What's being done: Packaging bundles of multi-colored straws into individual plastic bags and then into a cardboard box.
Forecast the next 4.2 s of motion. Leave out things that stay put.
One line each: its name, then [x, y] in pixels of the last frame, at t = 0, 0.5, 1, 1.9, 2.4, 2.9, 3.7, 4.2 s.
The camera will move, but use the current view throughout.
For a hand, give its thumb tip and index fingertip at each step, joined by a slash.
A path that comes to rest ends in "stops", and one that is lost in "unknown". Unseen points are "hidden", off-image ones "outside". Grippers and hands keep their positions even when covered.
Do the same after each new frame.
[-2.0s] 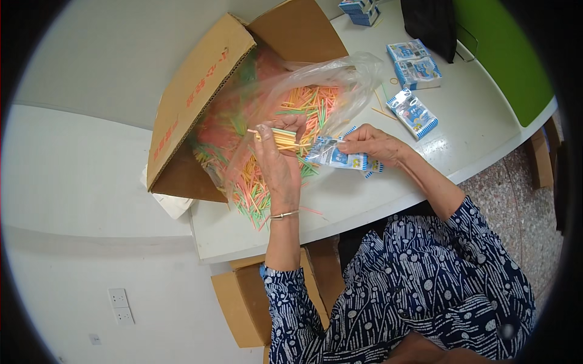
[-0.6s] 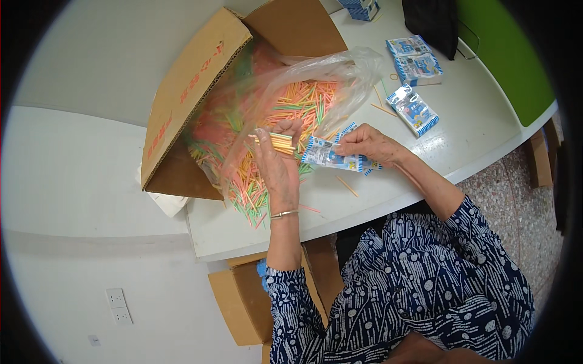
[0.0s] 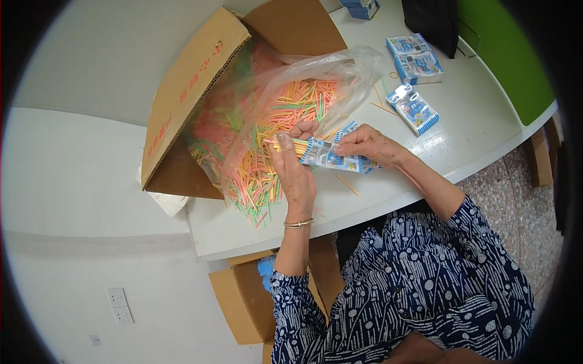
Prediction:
blue and white plastic packet: [332, 156] [332, 153] [347, 154] [357, 147] [361, 147] [355, 146] stops
blue and white plastic packet: hidden hidden hidden hidden [406, 105] [416, 95] [349, 168] [340, 167]
bundle of mostly yellow and orange straws: [291, 146] [334, 154] [350, 156] [360, 149] stops
left hand: [280, 133]/[298, 127] [314, 142]/[311, 126] [343, 144]/[333, 122] [351, 142]/[343, 124] [346, 145]/[335, 124] [350, 145]/[336, 125] [329, 161]/[330, 157] [271, 197]/[255, 185]
right hand: [337, 153]/[335, 157] [336, 150]/[330, 151] [350, 161]/[347, 160] [386, 124]/[392, 113] [412, 99]/[417, 98] [430, 89]/[426, 81] [350, 156]/[354, 152] [347, 156]/[358, 155]

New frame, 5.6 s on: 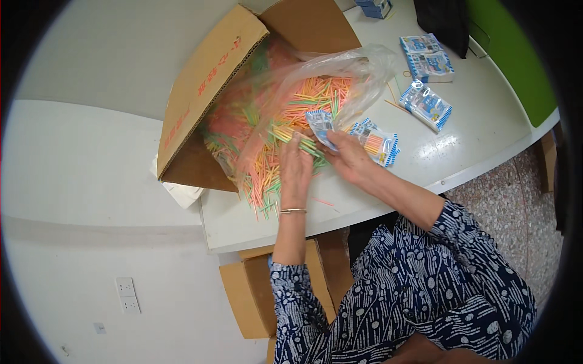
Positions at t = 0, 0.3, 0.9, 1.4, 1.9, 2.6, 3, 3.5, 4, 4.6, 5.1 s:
blue and white plastic packet: [322, 129] [319, 126] [306, 129] [332, 142] [347, 151] [355, 153] [366, 155] [370, 148] [381, 150] [388, 134] [388, 134]
bundle of mostly green and yellow straws: [296, 140] [307, 142] [292, 139] [278, 136] [304, 131] [349, 144] [368, 156] [373, 153] [382, 152] [390, 134] [390, 134]
left hand: [299, 133]/[306, 131] [310, 131]/[309, 125] [285, 132]/[291, 139] [273, 123]/[283, 120] [294, 117]/[312, 113] [325, 132]/[330, 121] [358, 146]/[345, 124] [364, 139]/[353, 123] [377, 141]/[372, 129] [337, 147]/[326, 136] [345, 186]/[337, 175]
right hand: [325, 132]/[318, 134] [324, 128]/[317, 127] [314, 122]/[312, 126] [338, 131]/[342, 142] [350, 143]/[350, 151] [359, 142]/[353, 145] [366, 143]/[360, 147] [374, 152]/[372, 155] [382, 160]/[385, 162] [397, 131]/[398, 109] [425, 100]/[432, 87]

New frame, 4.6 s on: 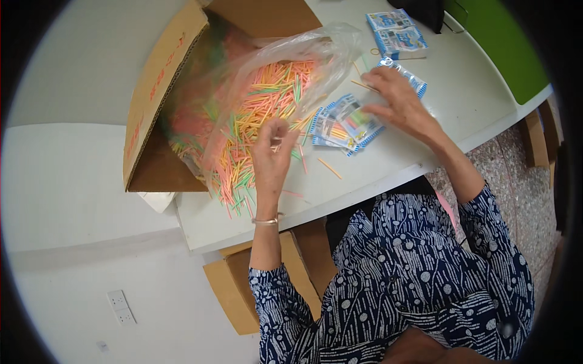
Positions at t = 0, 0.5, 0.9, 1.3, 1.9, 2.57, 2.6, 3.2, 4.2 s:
blue and white plastic packet: hidden [394, 81] [398, 81] [397, 80] [369, 62] [296, 138] [298, 137] [296, 129] [305, 152]
bundle of multicolored straws: hidden hidden hidden hidden [231, 151] [259, 136] [260, 136] [222, 139] [233, 141]
left hand: [300, 136]/[287, 125] [315, 175]/[305, 165] [269, 180]/[250, 174] [257, 171]/[250, 164] [240, 161]/[237, 154] [265, 137]/[275, 133] [266, 137]/[276, 132] [221, 132]/[230, 124] [226, 133]/[237, 124]
right hand: [366, 113]/[367, 88] [397, 77]/[404, 62] [405, 69]/[410, 66] [403, 68]/[409, 65] [385, 53]/[383, 44] [286, 129]/[296, 124] [289, 130]/[299, 125] [292, 120]/[298, 120] [294, 140]/[313, 148]

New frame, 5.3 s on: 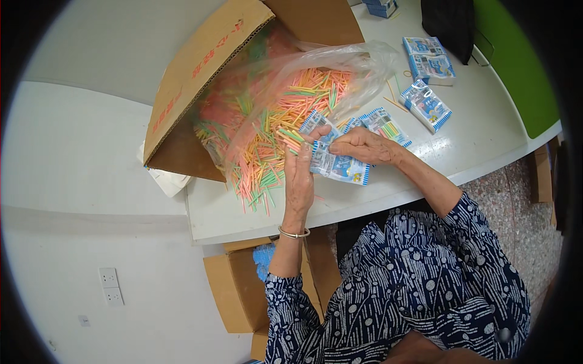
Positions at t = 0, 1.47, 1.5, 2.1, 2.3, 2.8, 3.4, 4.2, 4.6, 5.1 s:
blue and white plastic packet: [340, 163] [344, 158] [345, 155] [335, 158] [330, 166] [338, 169] [384, 130] [388, 122] stops
blue and white plastic packet: [319, 126] [319, 126] [319, 126] [319, 126] [319, 126] [319, 126] [327, 135] [315, 136] [322, 148] [345, 127]
bundle of multicolored straws: [294, 141] [339, 163] [340, 161] [336, 162] [334, 169] [338, 174] [361, 153] [389, 127] stops
single pink straw: [313, 195] [313, 195] [313, 195] [288, 166] [278, 155] hidden hidden hidden hidden hidden
left hand: [304, 143]/[317, 130] [313, 147]/[308, 131] [312, 147]/[307, 132] [308, 201]/[313, 186] [288, 162]/[282, 152] [312, 154]/[308, 141] [327, 136]/[310, 119] [308, 136]/[300, 129] [305, 148]/[305, 144] [306, 175]/[306, 148]
right hand: [331, 150]/[343, 159] [328, 154]/[324, 154] [329, 153]/[327, 154] [329, 155]/[321, 148] [330, 163]/[319, 149] [330, 169]/[319, 159] [380, 121]/[384, 104] [328, 137]/[326, 127] [329, 146]/[334, 138] [353, 123]/[365, 123]

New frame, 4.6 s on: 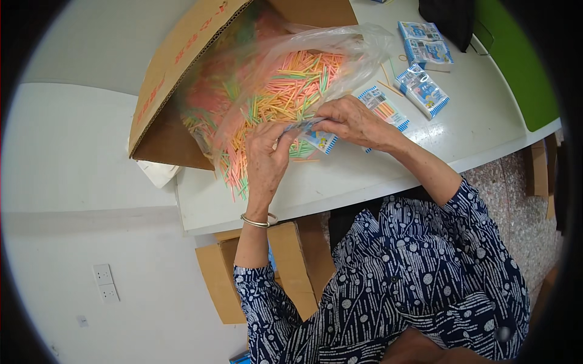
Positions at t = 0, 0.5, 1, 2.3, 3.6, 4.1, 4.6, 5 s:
blue and white plastic packet: [312, 132] [336, 111] [333, 111] [295, 86] [320, 114] [323, 126] [324, 125] [325, 129]
bundle of mostly pink and green straws: hidden hidden hidden [277, 105] [260, 93] [272, 93] [270, 118] [270, 123]
left hand: [295, 133]/[294, 128] [296, 160]/[295, 133] [293, 137]/[297, 118] [282, 99]/[282, 94] [260, 83]/[268, 80] [278, 85]/[289, 83] [280, 106]/[287, 104] [280, 114]/[288, 103]
right hand: [319, 130]/[324, 122] [345, 107]/[358, 106] [345, 106]/[360, 110] [297, 88]/[291, 85] [328, 113]/[319, 116] [330, 122]/[324, 127] stops

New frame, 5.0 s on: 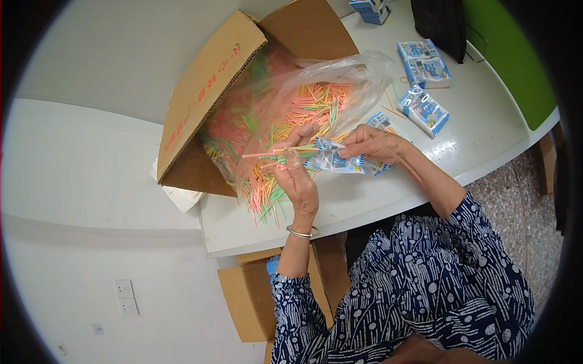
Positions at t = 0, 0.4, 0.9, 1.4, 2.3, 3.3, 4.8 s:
blue and white plastic packet: [335, 157] [334, 158] [328, 147] [339, 150] [363, 136] stops
blue and white plastic packet: hidden [423, 110] [423, 110] [423, 110] [419, 109] [356, 165] [335, 171]
bundle of mostly pink and green straws: [284, 156] [294, 141] [330, 150] [342, 155] [369, 140] stops
left hand: [292, 149]/[299, 137] [302, 138]/[306, 127] [311, 135]/[306, 123] [335, 138]/[327, 124] [359, 135]/[347, 118] [345, 162]/[343, 156] [263, 177]/[256, 169]
right hand: [341, 154]/[334, 160] [338, 152]/[330, 156] [333, 140]/[323, 143] [343, 159]/[342, 158] [417, 105]/[426, 96] [363, 159]/[366, 155] [342, 161]/[355, 166]

